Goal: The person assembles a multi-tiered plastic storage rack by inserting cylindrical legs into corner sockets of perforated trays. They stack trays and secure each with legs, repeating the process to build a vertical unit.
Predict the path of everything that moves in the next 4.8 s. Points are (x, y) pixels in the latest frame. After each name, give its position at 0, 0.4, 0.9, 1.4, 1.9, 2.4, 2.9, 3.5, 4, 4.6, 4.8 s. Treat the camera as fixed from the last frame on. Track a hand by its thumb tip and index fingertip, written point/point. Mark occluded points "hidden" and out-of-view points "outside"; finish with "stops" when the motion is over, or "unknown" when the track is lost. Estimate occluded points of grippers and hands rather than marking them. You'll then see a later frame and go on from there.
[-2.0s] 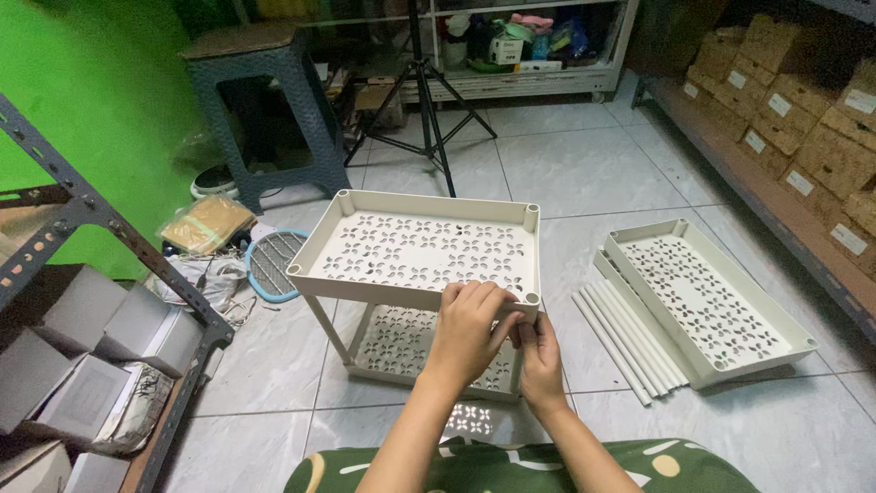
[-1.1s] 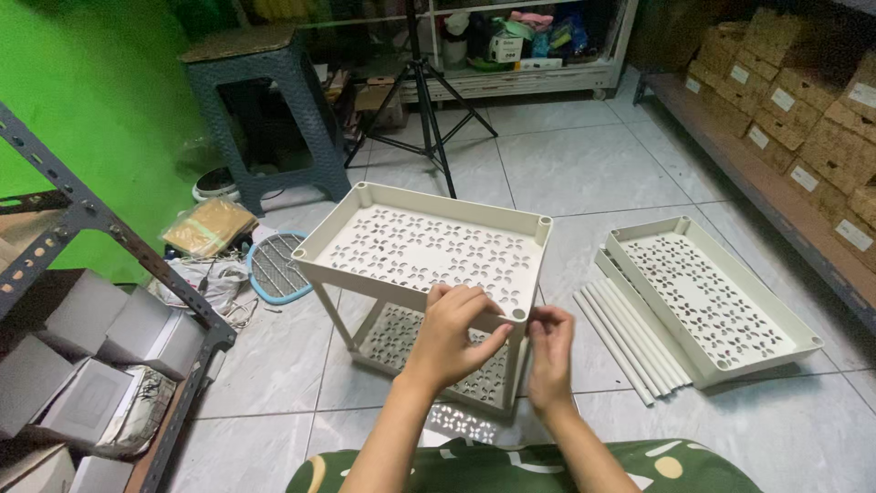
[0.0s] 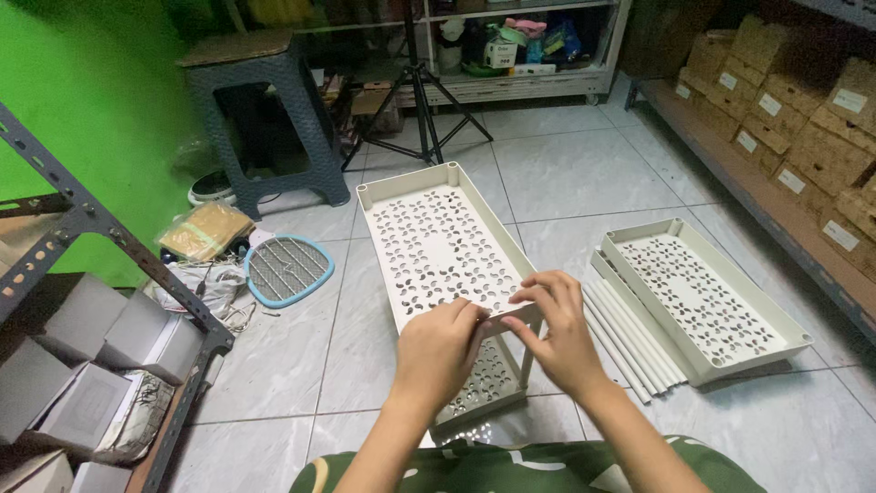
left hand: (488, 326)/(481, 321) (467, 326)/(457, 323) (489, 327)/(475, 330) (491, 327)/(474, 328) (494, 327)/(477, 329) (435, 320)/(429, 308) (434, 329)/(419, 315) (441, 325)/(427, 313) stops
right hand: (504, 324)/(516, 302) (504, 330)/(522, 308) (493, 346)/(484, 333) (498, 341)/(490, 339) (503, 339)/(494, 340) (518, 319)/(522, 288) (472, 333)/(478, 304) (486, 322)/(500, 310) (491, 337)/(516, 284) (503, 330)/(532, 280) (502, 328)/(527, 277)

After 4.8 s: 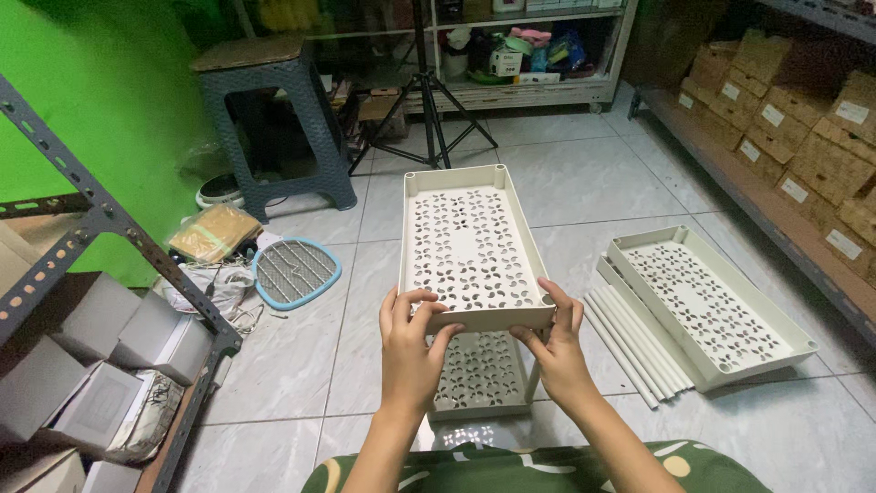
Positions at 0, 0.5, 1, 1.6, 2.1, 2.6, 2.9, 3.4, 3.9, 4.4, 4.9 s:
cream perforated plastic tray: (465, 246) (472, 247) (473, 246) (474, 245) (473, 246) (479, 254) (474, 252) (477, 258) (474, 267) (465, 270) (445, 260)
left hand: (457, 329)/(445, 316) (453, 329)/(440, 315) (460, 319)/(456, 303) (457, 320)/(441, 308) (504, 331)/(498, 315) (463, 332)/(452, 329) (492, 336)/(485, 319) (455, 347)/(455, 329) (443, 325)/(445, 309) (486, 316)/(481, 307) (515, 322)/(512, 316)
right hand: (516, 328)/(541, 279) (510, 336)/(533, 301) (510, 329)/(537, 289) (508, 332)/(536, 286) (510, 338)/(523, 306) (517, 314)/(516, 291) (500, 314)/(505, 293) (513, 311)/(508, 286) (522, 297)/(529, 286) (520, 317)/(524, 299) (516, 339)/(521, 306)

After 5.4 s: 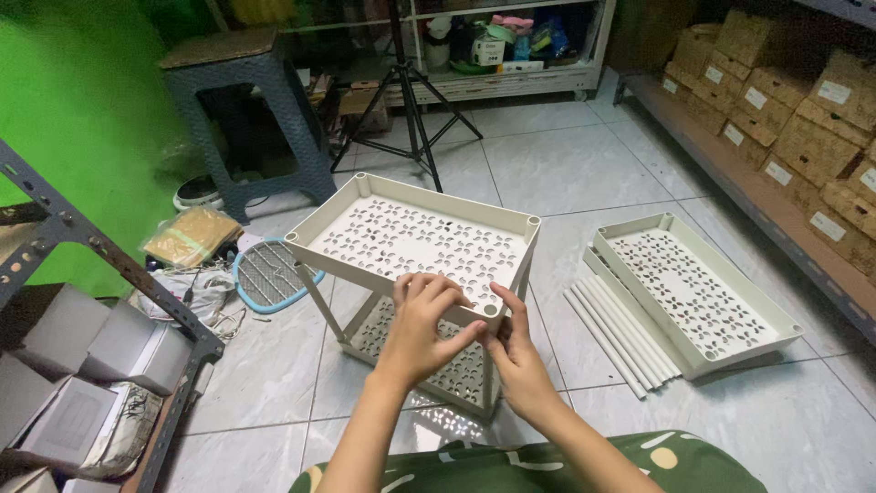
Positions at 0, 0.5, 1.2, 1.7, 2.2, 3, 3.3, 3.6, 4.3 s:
cream perforated plastic tray: (419, 252) (414, 255) (411, 255) (411, 254) (413, 253) (421, 253) (421, 253) (416, 252) (423, 232)
cream perforated tray with four legs: (430, 353) (427, 357) (430, 360) (430, 359) (431, 359) (442, 363) (449, 364) (446, 364) (444, 351)
left hand: (480, 327)/(463, 308) (488, 328)/(469, 311) (456, 348)/(422, 332) (466, 328)/(471, 311) (489, 312)/(485, 303) (480, 335)/(461, 326) (480, 336)/(462, 328) (474, 334)/(463, 324) (452, 317)/(413, 299)
right hand: (484, 332)/(492, 287) (486, 335)/(500, 294) (525, 296)/(545, 250) (519, 294)/(535, 254) (516, 309)/(531, 273) (516, 320)/(539, 289) (521, 313)/(540, 284) (530, 304)/(534, 281) (524, 292)/(535, 285)

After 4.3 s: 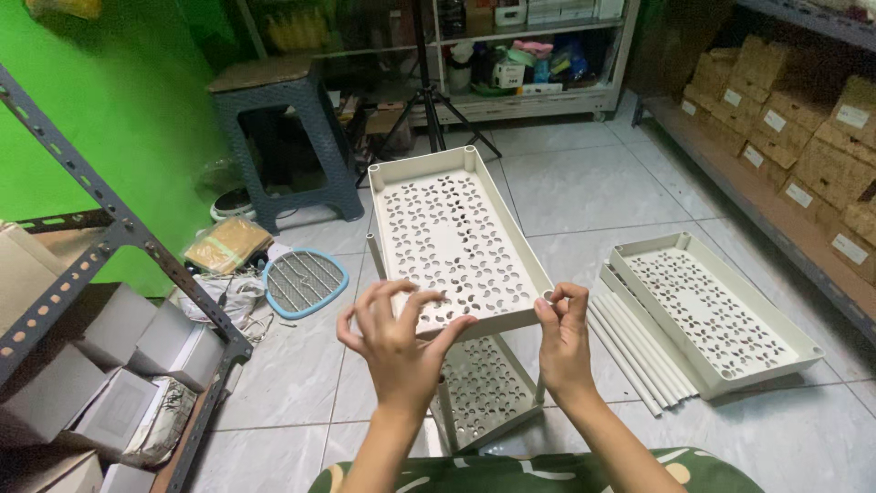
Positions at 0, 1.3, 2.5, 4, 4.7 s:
cream perforated plastic tray: (448, 242) (553, 221) (708, 279) (706, 293) (706, 293)
left hand: (474, 322)/(437, 303) (531, 311)/(493, 247) (698, 329)/(702, 294) (658, 329)/(663, 290) (510, 386)/(499, 348)
right hand: (542, 302)/(552, 296) (678, 295)/(666, 256) (798, 330)/(776, 316) (671, 317)/(695, 281) (545, 350)/(534, 331)

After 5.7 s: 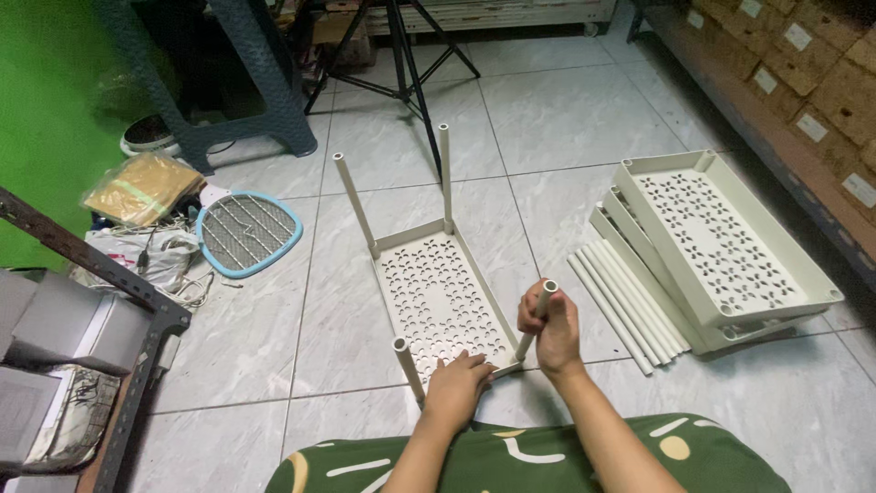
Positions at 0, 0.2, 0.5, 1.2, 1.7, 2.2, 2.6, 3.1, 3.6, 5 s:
right hand: (563, 295)/(535, 311) (569, 294)/(540, 316) (558, 299)/(528, 316) (550, 295)/(529, 325) (535, 320)/(515, 341) (528, 306)/(522, 345) (530, 310)/(514, 320) (543, 298)/(517, 327) (511, 308)/(509, 309) (524, 303)/(497, 318)

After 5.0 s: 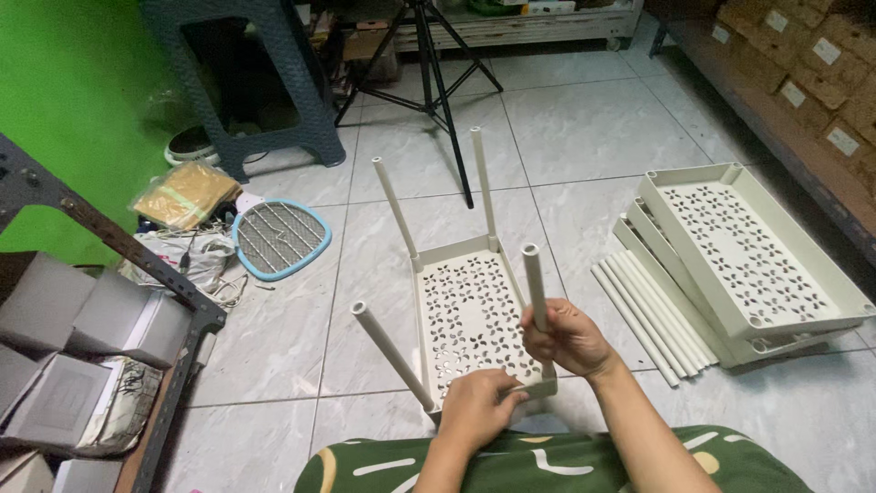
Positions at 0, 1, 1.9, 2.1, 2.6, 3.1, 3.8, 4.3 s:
left hand: (526, 396)/(519, 391) (520, 385)/(514, 380) (520, 388)/(510, 383) (519, 388)/(510, 383) (513, 392)/(506, 386) (512, 389)/(503, 384) stops
right hand: (554, 311)/(527, 325) (539, 319)/(516, 325) (533, 330)/(522, 331) (531, 321)/(515, 338) (534, 328)/(513, 327) (524, 348)/(520, 344) (519, 357)/(531, 345) (525, 352)/(515, 348)

